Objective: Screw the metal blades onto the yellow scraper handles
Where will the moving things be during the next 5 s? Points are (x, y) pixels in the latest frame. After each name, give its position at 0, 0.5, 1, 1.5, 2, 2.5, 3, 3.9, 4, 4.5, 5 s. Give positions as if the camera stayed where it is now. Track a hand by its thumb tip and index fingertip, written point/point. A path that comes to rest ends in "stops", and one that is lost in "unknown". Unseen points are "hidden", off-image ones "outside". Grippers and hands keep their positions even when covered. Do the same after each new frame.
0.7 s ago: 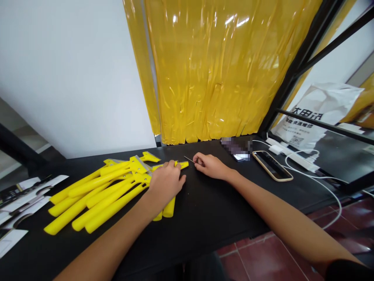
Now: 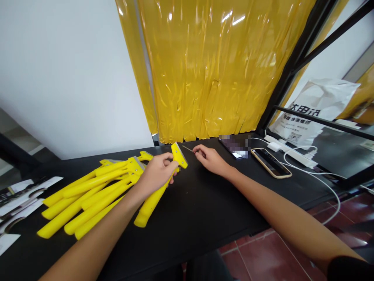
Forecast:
yellow scraper: (162, 187) (160, 181) (148, 166) (154, 177) (154, 183) (153, 183) (154, 185) (159, 195) (162, 198) (157, 187) (152, 186)
small screwdriver: (195, 151) (201, 147) (205, 141) (198, 145) (193, 153) (193, 153) (193, 154) (194, 158) (195, 158) (186, 152) (184, 157)
left hand: (178, 166)/(178, 164) (178, 158)/(173, 166) (153, 135)/(163, 155) (170, 154)/(165, 159) (170, 153)/(168, 165) (167, 153)/(166, 164) (168, 153)/(166, 166) (175, 167)/(177, 178) (177, 169)/(178, 181) (170, 158)/(168, 167) (173, 160)/(169, 164)
right hand: (197, 154)/(193, 153) (205, 143)/(200, 147) (203, 141)/(199, 140) (202, 146)/(197, 144) (195, 153)/(190, 153) (196, 154)/(191, 153) (195, 155)/(190, 154) (195, 152)/(197, 156) (195, 153)/(197, 155) (186, 149)/(185, 147) (183, 152)/(183, 153)

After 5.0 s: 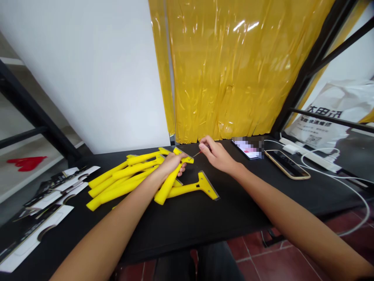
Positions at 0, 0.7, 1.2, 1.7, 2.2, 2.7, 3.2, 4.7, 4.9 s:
yellow scraper: (171, 178) (172, 176) (174, 177) (174, 177) (174, 177) (175, 178) (175, 179) (190, 157) (190, 156)
small screwdriver: (201, 151) (204, 150) (204, 152) (203, 152) (203, 152) (203, 153) (205, 154) (218, 134) (217, 136)
left hand: (190, 156)/(186, 159) (189, 154)/(186, 160) (189, 154)/(185, 160) (190, 155)/(187, 161) (189, 155)/(186, 161) (190, 155)/(187, 161) (192, 158)/(189, 165) (197, 158)/(187, 165) (198, 158)/(194, 161)
right hand: (201, 147)/(200, 149) (204, 148)/(201, 146) (204, 152)/(199, 145) (203, 148)/(201, 150) (203, 148)/(200, 147) (203, 149)/(200, 144) (203, 148)/(201, 148) (224, 125)/(222, 130) (223, 125)/(222, 131)

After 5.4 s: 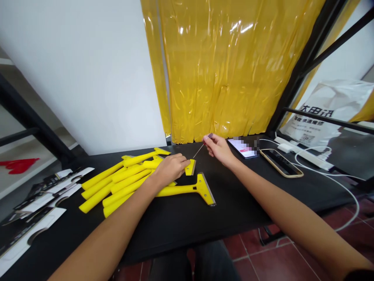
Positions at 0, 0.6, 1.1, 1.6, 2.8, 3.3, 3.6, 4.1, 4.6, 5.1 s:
yellow scraper: (186, 166) (187, 165) (167, 163) (171, 172) (172, 174) (172, 173) (172, 173) (172, 173) (171, 177) (172, 174)
small screwdriver: (203, 145) (202, 144) (213, 131) (202, 145) (201, 145) stops
left hand: (183, 166)/(189, 166) (185, 162)/(189, 162) (181, 145)/(180, 146) (189, 151)/(187, 149) (188, 149)/(187, 150) stops
right hand: (204, 136)/(205, 142) (205, 137)/(204, 142) (223, 128)/(217, 130) (205, 145)/(202, 145) (204, 147)/(200, 146) (203, 147)/(199, 146) (203, 148)/(199, 147) (201, 149)/(198, 147) (199, 148)/(197, 148) (202, 146)/(199, 145)

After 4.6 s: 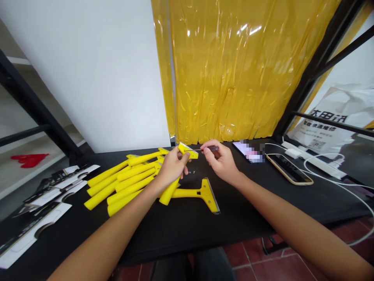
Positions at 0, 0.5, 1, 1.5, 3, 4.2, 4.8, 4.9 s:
yellow scraper: (175, 178) (176, 175) (177, 175) (177, 174) (178, 179) (184, 181) stops
left hand: (190, 153)/(189, 153) (191, 151)/(190, 151) (189, 150)/(189, 150) (189, 148)/(188, 150) (195, 161)/(194, 164) (197, 163)/(197, 164) stops
right hand: (205, 150)/(202, 150) (208, 148)/(205, 148) (207, 149)/(204, 147) (206, 152)/(201, 149) (204, 149)/(206, 147) (214, 139)/(208, 142) (210, 142)/(208, 142) (209, 142)/(207, 144)

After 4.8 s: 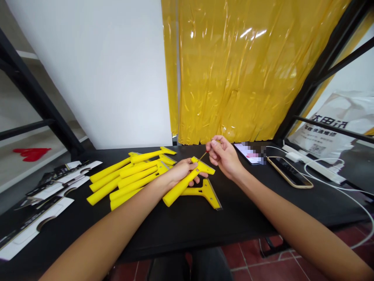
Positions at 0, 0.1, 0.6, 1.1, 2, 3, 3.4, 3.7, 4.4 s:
yellow scraper: (186, 181) (186, 181) (186, 181) (186, 182) (186, 182) (175, 165) (189, 161) stops
small screwdriver: (207, 151) (207, 149) (206, 150) (207, 151) (206, 151) (229, 134) (208, 158) (209, 159) (206, 160)
left hand: (199, 164)/(199, 165) (199, 164)/(199, 164) (200, 164)/(200, 165) (200, 167)/(201, 168) (200, 167)/(203, 170) (192, 149)/(189, 144) (191, 164)/(193, 163) (190, 165)/(194, 163) (190, 167)/(194, 158)
right hand: (213, 141)/(211, 141) (212, 141)/(210, 143) (214, 141)/(207, 141) (214, 140)/(208, 143) (211, 142)/(211, 142) (227, 134)/(223, 133) (200, 167)/(198, 152) (200, 174)/(196, 154) (200, 175)/(195, 152)

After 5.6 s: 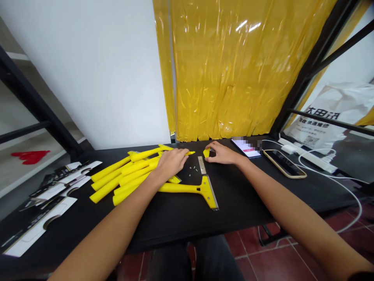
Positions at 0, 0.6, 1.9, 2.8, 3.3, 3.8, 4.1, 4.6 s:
yellow scraper: (182, 156) (172, 162) (170, 166) (174, 167) (176, 164) (174, 169) stops
yellow scraper: (189, 189) (189, 189) (220, 150) (223, 147) (226, 149) (222, 140) (220, 139) (216, 138)
small screwdriver: (213, 151) (214, 153) hidden (229, 152) (234, 143) (243, 159) (240, 160) (234, 163)
yellow blade clamp plate: (206, 154) (215, 155) (223, 163) stops
left hand: (187, 157)/(188, 153) (185, 146)/(182, 152) (182, 152)/(182, 152) (182, 157)/(181, 152) (185, 153)/(183, 150) (187, 156)/(183, 150) (185, 161)/(178, 147) (182, 162)/(181, 159)
right hand: (206, 160)/(205, 150) (216, 159)/(209, 154) (225, 154)/(226, 152) (224, 158)/(226, 159) (227, 147)/(231, 147) (222, 143)/(221, 147) unknown

